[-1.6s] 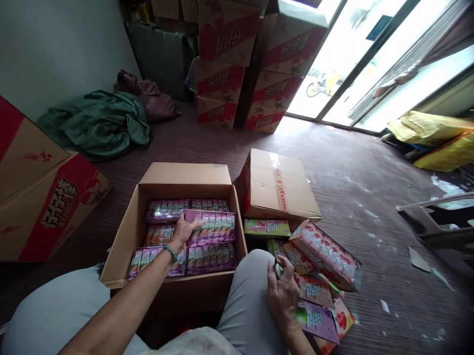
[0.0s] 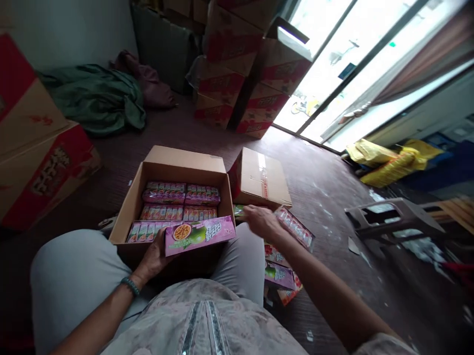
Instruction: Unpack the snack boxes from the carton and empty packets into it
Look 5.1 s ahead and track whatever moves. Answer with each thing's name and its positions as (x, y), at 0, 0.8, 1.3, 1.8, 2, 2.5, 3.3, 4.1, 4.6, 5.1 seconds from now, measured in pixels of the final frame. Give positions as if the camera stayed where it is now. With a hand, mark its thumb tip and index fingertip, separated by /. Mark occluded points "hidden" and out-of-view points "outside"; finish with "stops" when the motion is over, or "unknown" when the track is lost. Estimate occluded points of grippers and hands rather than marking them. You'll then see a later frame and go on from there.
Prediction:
purple passion-fruit snack box: (200, 235) (290, 239) (284, 247) (280, 246) stops
purple passion-fruit snack box: (150, 232) (150, 232) (150, 232) (150, 232) (157, 233) (159, 229) (160, 227) (191, 237) (194, 238) (197, 238)
right hand: (241, 222)/(240, 217) (290, 242)/(296, 228) (288, 244)/(291, 247) unknown

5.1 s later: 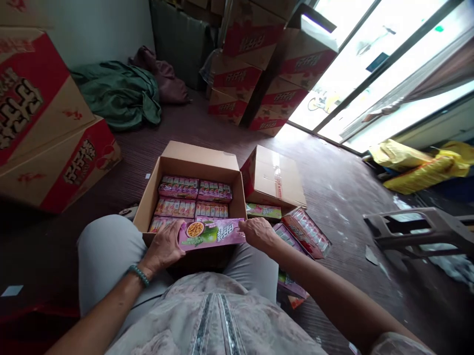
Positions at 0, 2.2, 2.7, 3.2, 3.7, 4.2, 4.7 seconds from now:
purple passion-fruit snack box: (211, 234) (321, 230) (318, 232) stops
small green utility knife: hidden (304, 224) (270, 224) (270, 224) hidden hidden hidden
left hand: (178, 246)/(183, 223) (199, 209)/(189, 213) unknown
right hand: (249, 226)/(247, 230) (299, 221)/(298, 220) (265, 219)/(267, 218) (268, 219)/(269, 219) (229, 229)/(225, 231) (202, 238)/(200, 239) (241, 228)/(237, 228)

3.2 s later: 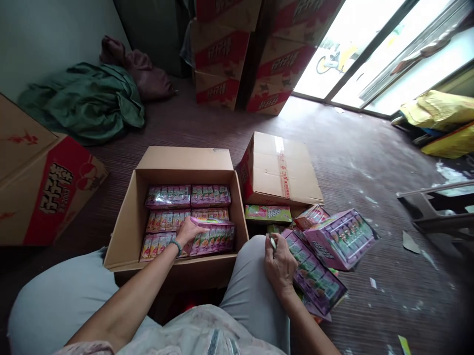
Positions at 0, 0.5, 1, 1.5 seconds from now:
purple passion-fruit snack box: (212, 237) (192, 265) (198, 268) (197, 265)
left hand: (208, 230)/(197, 223) (171, 300)/(156, 263) (169, 299)/(157, 272) (165, 295)/(159, 265)
right hand: (268, 239)/(272, 235) (208, 274)/(206, 271) (171, 291)/(173, 287) (229, 263)/(226, 259)

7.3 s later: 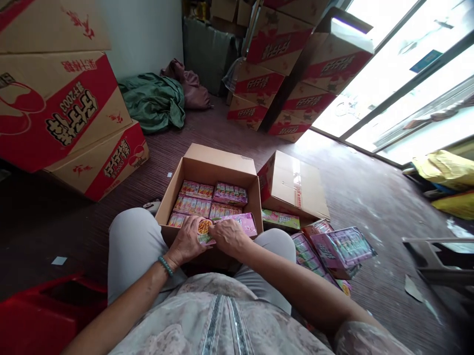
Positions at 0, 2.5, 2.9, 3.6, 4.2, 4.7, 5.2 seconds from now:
purple passion-fruit snack box: (226, 228) (294, 313) hidden hidden hidden hidden hidden
purple passion-fruit snack box: (230, 194) (230, 194) (232, 193) (226, 209) (227, 210) (223, 218) (231, 228)
small green utility knife: hidden (315, 312) (295, 244) (293, 242) (291, 241) hidden hidden
left hand: (208, 239)/(207, 221) (202, 220)/(201, 209) (222, 191)/(223, 184) (221, 210)/(223, 198) (226, 220)/(223, 205) (216, 230)/(212, 206) (211, 245)/(208, 224)
right hand: (218, 232)/(217, 235) (314, 304)/(309, 303) (289, 238)/(290, 234) unknown

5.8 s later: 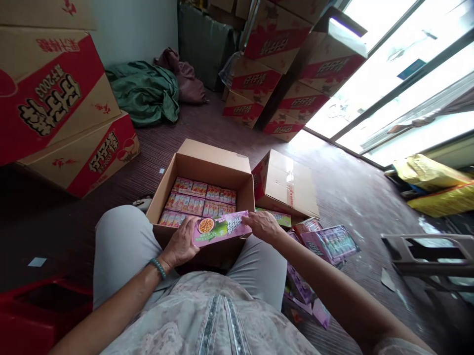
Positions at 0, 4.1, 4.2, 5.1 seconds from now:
pink and yellow snack box: (185, 204) (199, 196) (199, 197) (224, 223)
left hand: (193, 243)/(202, 220) (206, 190)/(192, 183) (207, 189)/(195, 185) (207, 240)/(200, 216)

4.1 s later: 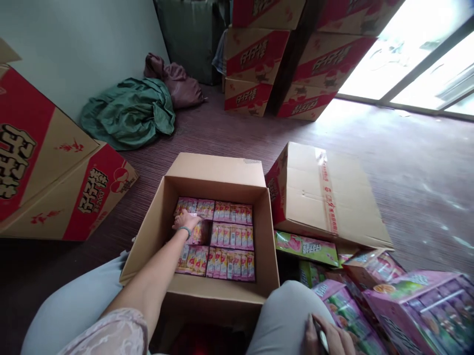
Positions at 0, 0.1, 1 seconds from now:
pink and yellow snack box: (193, 230) (191, 233) (200, 322)
left hand: (202, 219)/(185, 212) (201, 220)/(186, 215) (176, 352)/(165, 304)

